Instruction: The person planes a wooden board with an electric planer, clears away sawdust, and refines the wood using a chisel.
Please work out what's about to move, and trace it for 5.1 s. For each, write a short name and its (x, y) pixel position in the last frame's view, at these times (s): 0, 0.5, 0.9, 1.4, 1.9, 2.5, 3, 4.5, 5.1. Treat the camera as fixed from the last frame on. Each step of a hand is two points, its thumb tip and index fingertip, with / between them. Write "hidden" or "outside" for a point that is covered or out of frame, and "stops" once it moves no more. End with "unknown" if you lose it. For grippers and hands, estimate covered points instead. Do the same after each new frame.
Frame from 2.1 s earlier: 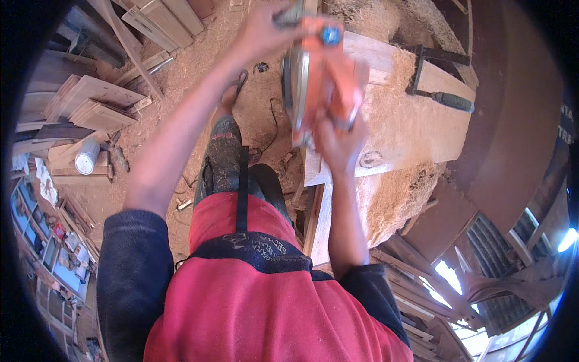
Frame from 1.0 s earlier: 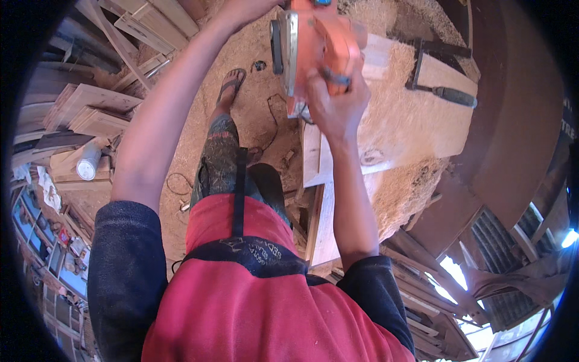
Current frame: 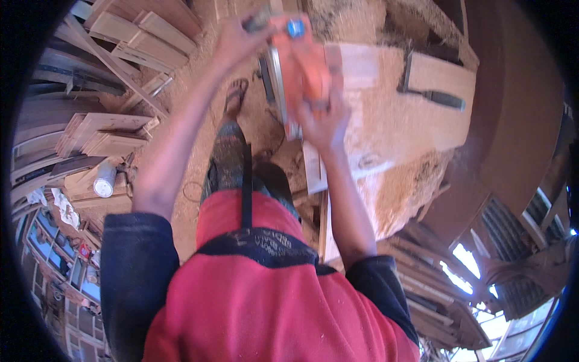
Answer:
orange electric planer: (303, 71) (332, 197) (350, 242) (359, 230) (363, 243) stops
dark metal F-clamp: (418, 77) (418, 77) (418, 77) (418, 77) (418, 77) (418, 77) (426, 60) (419, 47) (413, 57)
left hand: (278, 31)/(262, 18) (301, 172)/(297, 144) (281, 181)/(280, 171) (201, 159)/(190, 155) (230, 151)/(219, 147) (245, 102)/(235, 101) (371, 21)/(369, 15) (403, 45)/(401, 40) (398, 49)/(394, 41)
right hand: (297, 101)/(313, 88) (341, 245)/(346, 236) (353, 265)/(355, 265) (362, 252)/(367, 252) (376, 272)/(388, 271) (443, 136)/(448, 131) (438, 71)/(426, 80) (449, 71)/(443, 77) (429, 84)/(434, 91)

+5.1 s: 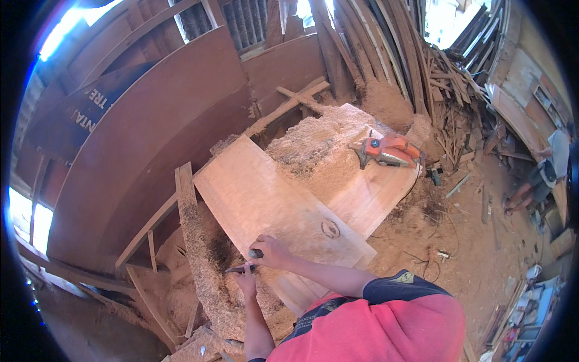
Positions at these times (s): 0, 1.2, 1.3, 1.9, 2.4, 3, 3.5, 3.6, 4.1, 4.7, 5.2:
orange electric planer: (389, 151) (389, 151) (389, 151) (389, 151) (389, 151) (385, 150) (444, 198) (452, 220) (456, 245) (459, 267) (456, 258)
wide pale wooden board with a knot: (276, 217) (276, 217) (276, 217) (276, 217) (276, 217) (276, 217) (278, 231) (282, 233) (310, 279) (327, 286) (390, 266)
dark metal F-clamp: (246, 262) (198, 315) (201, 319) (228, 325) stops
left hand: (247, 264)/(243, 266) (196, 320)/(198, 324) (201, 321)/(204, 324) (235, 332)/(239, 329) (259, 334)/(260, 338) (292, 314)/(290, 318) (284, 303)/(284, 312) (285, 302)/(284, 311) (326, 351)/(325, 357) (337, 350)/(342, 351) (382, 353)/(374, 348)
right hand: (257, 261)/(255, 249) (365, 244)/(366, 240) (366, 244)/(367, 239) (383, 250)/(383, 247) (404, 191)/(408, 181) (397, 154)/(393, 146) (452, 206)/(454, 201) (457, 222)/(459, 216) (449, 287)/(451, 286) (463, 268)/(469, 270) (459, 257)/(463, 255)

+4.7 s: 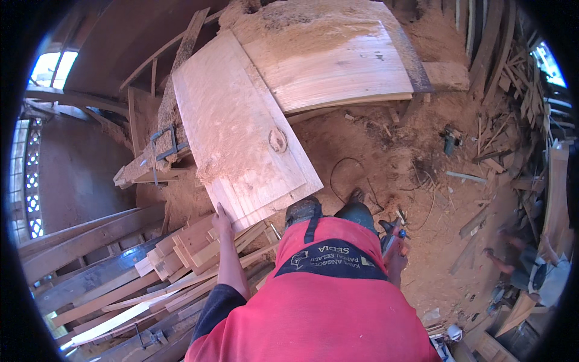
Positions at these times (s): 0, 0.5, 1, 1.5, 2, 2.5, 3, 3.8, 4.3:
orange electric planer: (394, 243) (402, 233) (403, 227) (399, 237) (383, 240) (359, 247) (334, 254) (316, 276) (324, 269)
wide pale wooden board with a knot: (237, 131) (245, 122) (297, 80) (296, 70) (308, 68) (282, 91) (255, 130) (268, 139) (260, 138)
left hand: (218, 202)/(226, 209) (193, 203)/(196, 195) (323, 111)/(287, 91) (335, 75)/(312, 53) outside (234, 19)/(229, 27) (211, 65)/(208, 73) (267, 88)/(263, 88) (207, 161)/(205, 169)
right hand: (395, 247)/(399, 257) (404, 236)/(410, 238) (403, 228)/(407, 230) (398, 239)/(398, 237) (381, 236)/(383, 239) (348, 242)/(352, 247) (335, 254)/(340, 260) (316, 277)/(321, 283) (324, 271)/(327, 280)

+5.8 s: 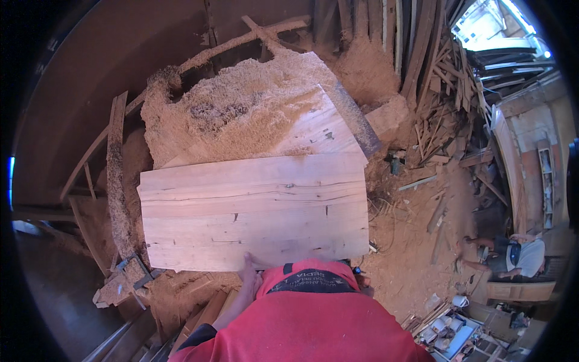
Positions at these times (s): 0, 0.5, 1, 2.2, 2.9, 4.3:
orange electric planer: (359, 276) (374, 225) (411, 161) (368, 115) (328, 56) (303, 65)
wide pale wooden board with a knot: (253, 213) (258, 183) (251, 181) (247, 178) (251, 179) (254, 178)
left hand: (246, 254)/(247, 259) (252, 229)/(263, 233) (247, 224)/(258, 228) (245, 226)/(252, 228) (257, 222)/(260, 223) (256, 223)/(259, 225)
right hand: (355, 280)/(359, 281) (376, 224)/(380, 228) (409, 173)/(414, 172) (365, 128)/(368, 120) (334, 68)/(332, 59) (335, 128)/(339, 127)

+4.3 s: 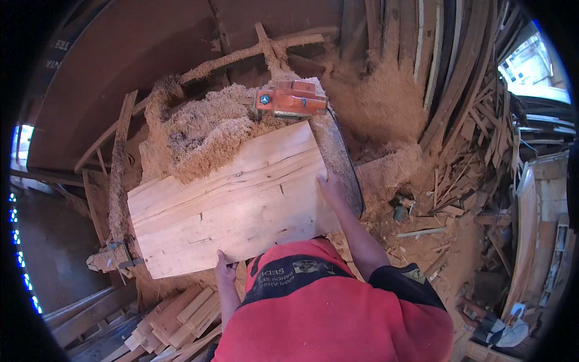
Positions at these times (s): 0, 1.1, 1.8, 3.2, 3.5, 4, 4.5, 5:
dark metal F-clamp: (122, 255) (122, 255) (122, 255) (122, 255) (122, 255) (128, 254) (115, 250) (114, 232)
left hand: (217, 251)/(224, 251) (160, 272)/(166, 270) (164, 263)/(165, 262) (159, 267)/(165, 265) (141, 280)/(145, 277) (135, 258)/(139, 259) (117, 253)/(123, 254) (115, 229)/(116, 229)
right hand: (316, 177)/(324, 175) (349, 216)/(350, 213) (360, 222)/(359, 219) (331, 228)/(331, 227) (290, 258)/(293, 257) (238, 270)/(240, 267) (173, 258)/(175, 252) (109, 229)/(110, 220)

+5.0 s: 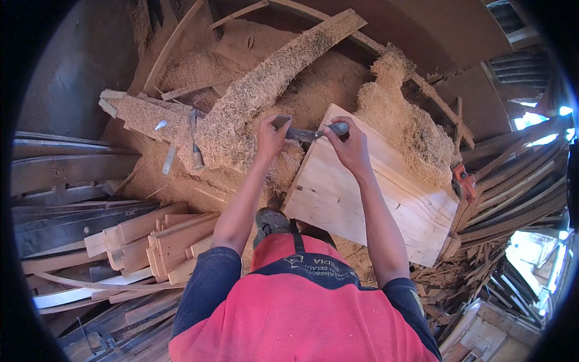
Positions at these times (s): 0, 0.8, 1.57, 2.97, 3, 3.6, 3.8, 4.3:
dark metal F-clamp: (306, 132) (344, 139) (351, 139) (345, 139) (349, 139) (359, 143) (350, 134) (360, 140)
left hand: (289, 121)/(284, 121) (329, 122)/(322, 119) (334, 122)/(318, 120) (336, 135)/(327, 119) (341, 138)/(335, 121) (376, 140)/(366, 143) (377, 131)/(369, 141) (368, 125)/(362, 132)
right hand: (326, 132)/(335, 123) (360, 136)/(368, 132) (368, 146)/(374, 133) (357, 138)/(373, 136) (356, 140)/(373, 138) (342, 255)/(346, 254) (342, 257)/(345, 255) (405, 241)/(411, 240)

